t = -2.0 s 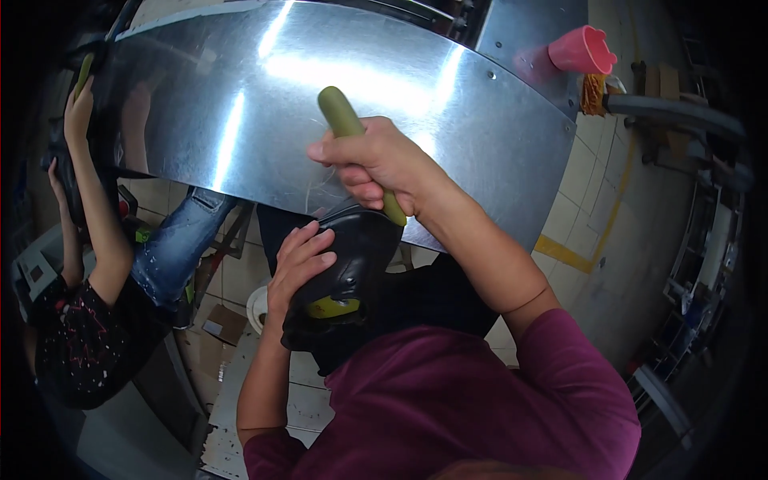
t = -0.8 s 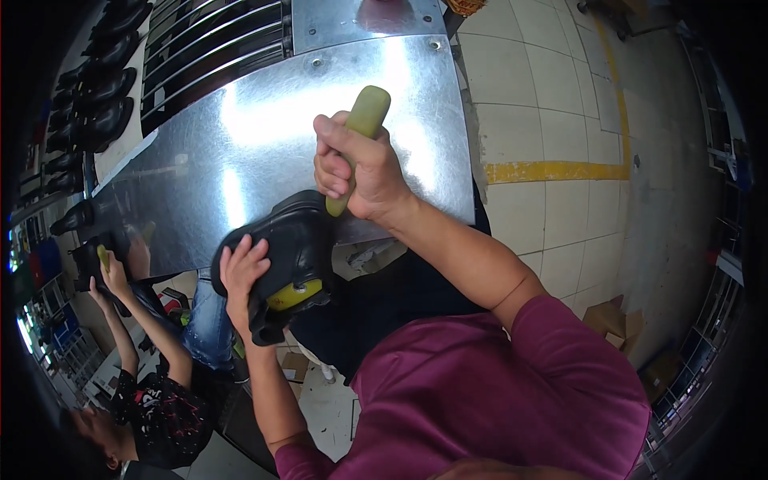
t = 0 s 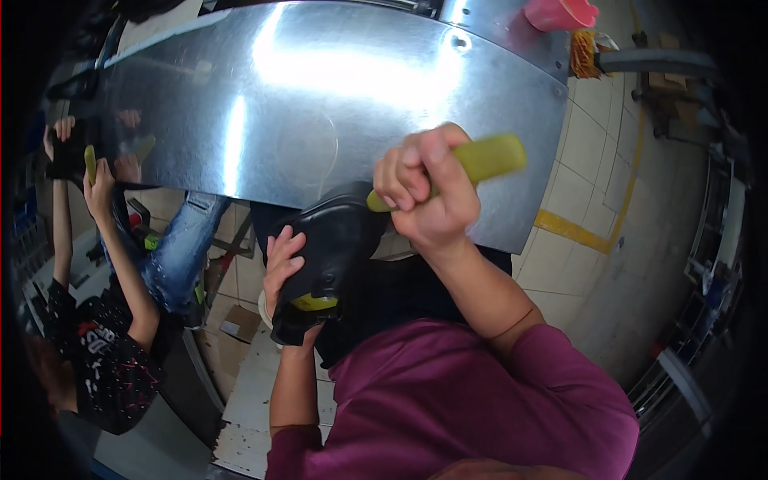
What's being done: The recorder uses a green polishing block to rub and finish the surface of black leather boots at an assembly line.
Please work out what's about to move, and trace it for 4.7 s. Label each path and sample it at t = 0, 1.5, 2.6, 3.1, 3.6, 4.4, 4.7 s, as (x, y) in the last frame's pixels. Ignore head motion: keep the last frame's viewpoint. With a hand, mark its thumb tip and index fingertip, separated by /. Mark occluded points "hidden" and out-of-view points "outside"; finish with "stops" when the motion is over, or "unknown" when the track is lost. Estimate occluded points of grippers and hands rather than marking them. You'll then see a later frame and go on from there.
green polishing block: (454, 170) (556, 179) (401, 79) (248, 80) (215, 132) (515, 142) (437, 248)
black leather boot: (326, 258) (395, 221) (386, 210) (392, 202) (398, 207) (398, 165) (339, 132)
left hand: (335, 278)/(300, 259) (392, 255)/(396, 222) (414, 263)/(423, 243) (419, 258)/(446, 244) (416, 252)/(451, 239) (489, 270)/(397, 198) (341, 205)/(297, 168)
right hand: (436, 144)/(415, 166) (546, 147)/(534, 163) (340, 85)/(364, 103) (208, 96)/(239, 96) (192, 153)/(210, 145) (482, 128)/(455, 118) (411, 241)/(387, 233)

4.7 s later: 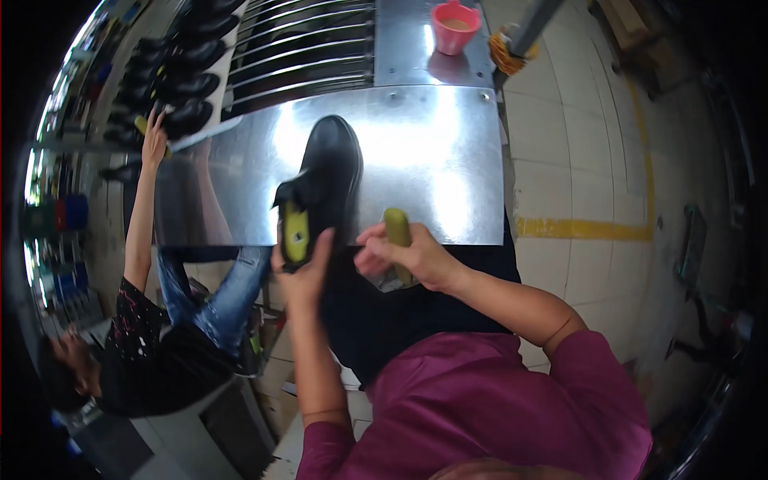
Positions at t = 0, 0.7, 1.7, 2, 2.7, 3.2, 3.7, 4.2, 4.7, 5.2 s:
green polishing block: (400, 245) (432, 156) (421, 143) (420, 137) (399, 118) (419, 144) (429, 160) (402, 130) (374, 117) (378, 94)
black leather boot: (319, 186) (336, 198) (314, 199) (318, 193) (322, 193) (327, 200) (323, 199) (309, 183) (317, 175) (326, 189)
left hand: (331, 233)/(299, 216) (390, 205)/(375, 154) (409, 197)/(377, 168) (409, 187)/(378, 167) (414, 194)/(378, 166) (413, 202)/(379, 166) (412, 201)/(384, 165) (405, 183)/(378, 153) (373, 190)/(373, 178) (303, 202)/(269, 179)
right hand: (372, 240)/(362, 244) (426, 125)/(416, 131) (399, 128)/(405, 129) (399, 124)/(404, 126) (374, 112)/(381, 115) (394, 130)/(397, 132) (412, 139)/(418, 133) (378, 119)/(381, 113) (351, 111)/(356, 109) (357, 96)/(361, 97)

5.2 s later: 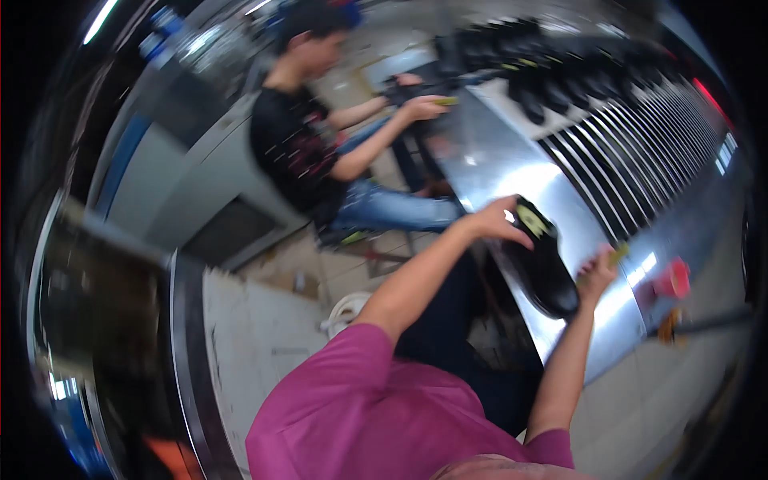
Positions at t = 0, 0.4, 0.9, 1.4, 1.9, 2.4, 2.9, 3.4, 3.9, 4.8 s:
green polishing block: (610, 260) (597, 264) (604, 267) (593, 275) (588, 280) (574, 282) (581, 283) stops
black leather boot: (540, 258) (480, 296) (153, 359) hidden hidden hidden hidden hidden hidden hidden
black leather boot: (526, 96) (526, 96) (526, 96) (526, 96) (526, 96) (496, 104) (496, 101) (493, 134) stops
black leather boot: (552, 91) (552, 91) (552, 91) (552, 91) (552, 91) (552, 91) (552, 91) (552, 91) (531, 88) (556, 106)
left hand: (527, 245)/(528, 210) (476, 295)/(460, 269) (128, 353)/(130, 370) (124, 346)/(112, 364) (447, 129)/(437, 105) (508, 92)/(485, 81) (504, 89)/(501, 91) (482, 143)/(460, 119) (542, 90)/(516, 78) (553, 106)/(554, 115)
right hand: (603, 246)/(603, 249) (594, 244)/(594, 247) (601, 250)/(601, 252) (593, 254)/(593, 257) (586, 259)/(589, 260) (566, 262)/(571, 260) (572, 262)/(577, 260) (581, 260)/(584, 260) (567, 264)/(573, 262) (573, 260)/(579, 259)

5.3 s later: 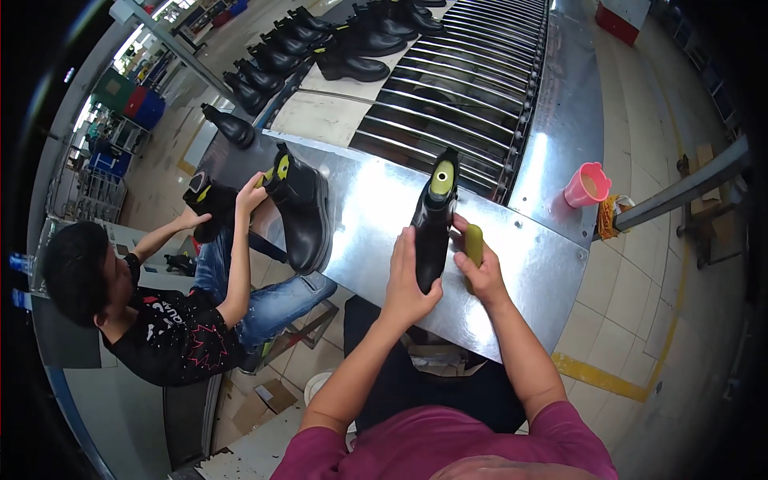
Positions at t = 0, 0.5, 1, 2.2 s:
green polishing block: (473, 250) (471, 237) (484, 298) (471, 271)
black leather boot: (301, 210) (324, 208) (406, 239) (390, 251)
black leather boot: (433, 222) (440, 280) stops
left hand: (436, 281)/(404, 229) (333, 196)/(315, 195) (423, 249)/(404, 218) (456, 437)/(461, 434)
right hand: (456, 255)/(458, 219) (450, 247)/(456, 220) (460, 313)/(465, 286) (563, 202)/(599, 182)

